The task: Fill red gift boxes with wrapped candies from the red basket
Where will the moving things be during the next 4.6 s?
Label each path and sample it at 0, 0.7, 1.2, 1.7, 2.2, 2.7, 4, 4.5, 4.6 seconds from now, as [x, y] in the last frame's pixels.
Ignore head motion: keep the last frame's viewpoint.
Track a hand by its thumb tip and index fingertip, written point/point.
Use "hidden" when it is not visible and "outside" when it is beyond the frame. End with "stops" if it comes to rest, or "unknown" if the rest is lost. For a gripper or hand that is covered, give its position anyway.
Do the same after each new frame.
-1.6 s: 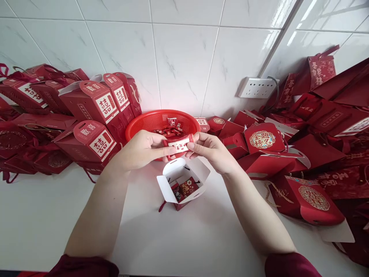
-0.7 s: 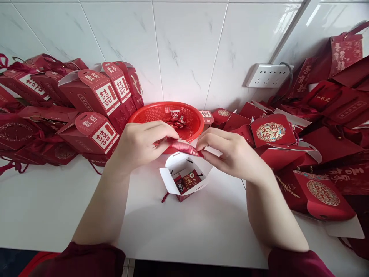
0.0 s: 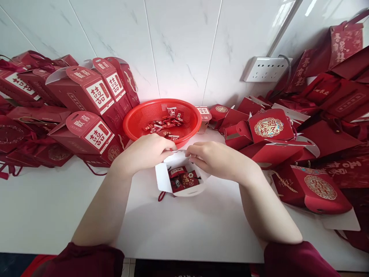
red gift box with round gold emblem: [181, 176] [183, 174] [184, 173] [185, 173] [186, 172] [188, 174] [186, 180] [49, 136] outside
left hand: [174, 152]/[172, 157] [176, 152]/[160, 162] [176, 157]/[181, 152] [180, 163]/[170, 162] [176, 165]/[170, 163] [182, 171]/[174, 166] [179, 194]/[186, 176] [63, 153]/[13, 123] [18, 123]/outside
right hand: [192, 159]/[191, 162] [197, 170]/[197, 174] [189, 170]/[199, 172] [194, 190]/[193, 182] [198, 191]/[190, 181] [198, 169]/[184, 147] [199, 171]/[195, 169] [211, 159]/[205, 149] [210, 159]/[205, 149]

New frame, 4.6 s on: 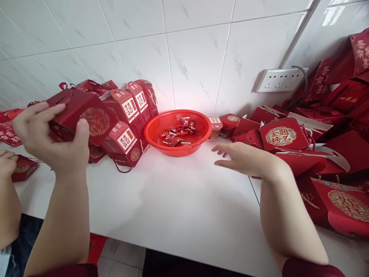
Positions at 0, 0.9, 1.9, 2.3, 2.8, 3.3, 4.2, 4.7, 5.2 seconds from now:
red gift box with round gold emblem: [80, 118] [104, 117] stops
red gift box with gold lettered medallion: [283, 137] [283, 137] [283, 137] [283, 137] [281, 135] [246, 148] [191, 169] stops
left hand: [89, 126]/[63, 106] [116, 124]/[94, 109] [124, 130]/[83, 111] [126, 133]/[73, 112] [193, 170]/[204, 163] [197, 174]/[202, 162] [189, 177]/[186, 157] [187, 177]/[186, 170] [178, 165]/[182, 164]
right hand: [217, 162]/[214, 153] [214, 161]/[211, 152] [215, 162]/[211, 152] [216, 161]/[213, 151] [291, 124]/[305, 115] unknown

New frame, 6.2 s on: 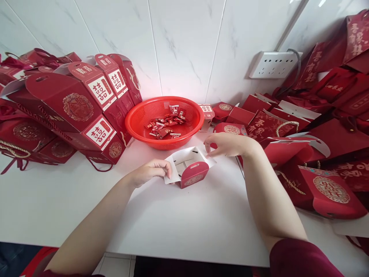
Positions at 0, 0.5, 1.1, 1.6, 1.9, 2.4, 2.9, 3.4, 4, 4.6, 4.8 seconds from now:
red gift box with gold lettered medallion: [190, 168] [191, 168] [183, 164] [181, 160] [179, 163] [179, 161] [191, 168] [191, 167] [185, 160] [184, 164] [189, 169]
red candy packet with white ends: hidden hidden hidden hidden hidden [179, 131] [193, 140] [201, 138] [185, 166] [181, 165] [179, 165]
left hand: [166, 177]/[169, 179] [178, 174]/[174, 176] [169, 173]/[173, 158] [175, 177]/[186, 173] [174, 175]/[183, 173] [175, 171]/[183, 170] [179, 178]/[188, 180] [179, 177]/[189, 179] [175, 170]/[183, 169] [171, 167]/[172, 169] [177, 179]/[182, 178]
right hand: [208, 156]/[212, 154] [201, 160]/[204, 162] [199, 121]/[200, 125] [169, 141]/[169, 135] [172, 142]/[168, 137] [181, 120]/[176, 128] [196, 136]/[184, 129] [206, 146]/[191, 126] [190, 155]/[182, 150] [194, 141]/[192, 145] [192, 131]/[188, 133]

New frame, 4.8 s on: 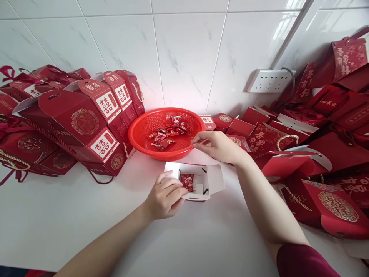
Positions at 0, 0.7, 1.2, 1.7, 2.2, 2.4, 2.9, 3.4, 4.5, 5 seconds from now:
red gift box with gold lettered medallion: [193, 182] [189, 182] [188, 183] [184, 175] [192, 181] [192, 179] [192, 179] [191, 177] [187, 189] [188, 186]
red candy packet with white heart label: hidden hidden hidden [175, 136] [191, 152] [192, 152] [191, 173] [193, 189] stops
left hand: [182, 194]/[186, 193] [177, 194]/[185, 194] [178, 196]/[185, 194] [174, 185]/[181, 184] [181, 190]/[186, 191] [180, 188]/[187, 190] [181, 188]/[187, 190] [181, 187]/[188, 188] [181, 201]/[186, 200] [177, 197]/[184, 196]
right hand: [197, 145]/[193, 147] [166, 143]/[161, 146] [175, 147]/[176, 144] [181, 141]/[176, 138] [199, 154]/[186, 149] [202, 154]/[190, 152] [203, 167]/[192, 168] [198, 158]/[194, 159] [165, 143]/[167, 139] [164, 130]/[165, 127]

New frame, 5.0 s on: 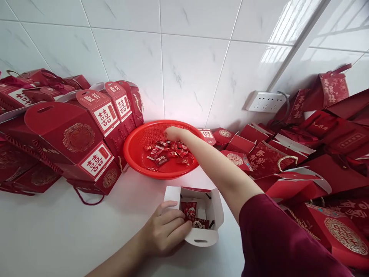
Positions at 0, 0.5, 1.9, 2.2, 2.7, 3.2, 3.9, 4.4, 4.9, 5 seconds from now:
red gift box with gold lettered medallion: [195, 213] [196, 213] [192, 198] [194, 198] [197, 203] [208, 211] [201, 205] [197, 202] [193, 201] [194, 203]
small orange-red wrapped candy: hidden hidden [201, 179] [206, 187] [203, 200] [203, 200] [203, 200] hidden hidden hidden
left hand: [185, 227]/[192, 225] [185, 227]/[192, 225] [184, 208]/[188, 206] [186, 211]/[192, 209] [188, 215]/[195, 214] [193, 224]/[199, 229] [190, 215]/[191, 208] [186, 214]/[197, 211] [183, 215]/[193, 216] [182, 216]/[190, 218]

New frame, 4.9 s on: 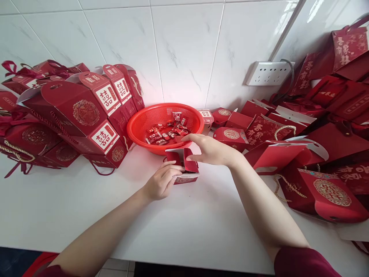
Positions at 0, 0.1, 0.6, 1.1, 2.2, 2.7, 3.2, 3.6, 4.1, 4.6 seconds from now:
red gift box with gold lettered medallion: [183, 165] [183, 167] [188, 176] [190, 178] [190, 175] [190, 176] [192, 181] [147, 180] [88, 183] [85, 187]
left hand: [174, 177]/[183, 176] [173, 177]/[180, 178] [178, 187]/[180, 186] [184, 187]/[189, 175] [183, 183]/[188, 175] [183, 185]/[190, 174] [186, 194]/[194, 177] [142, 195]/[147, 177] [93, 186]/[82, 174] [80, 199]/[70, 186]
right hand: [190, 158]/[181, 143] [189, 160]/[180, 147] [185, 153]/[185, 155] [175, 152]/[182, 154] [191, 160]/[194, 161] [197, 165]/[193, 165] [191, 165]/[193, 166] [200, 161]/[199, 161] stops

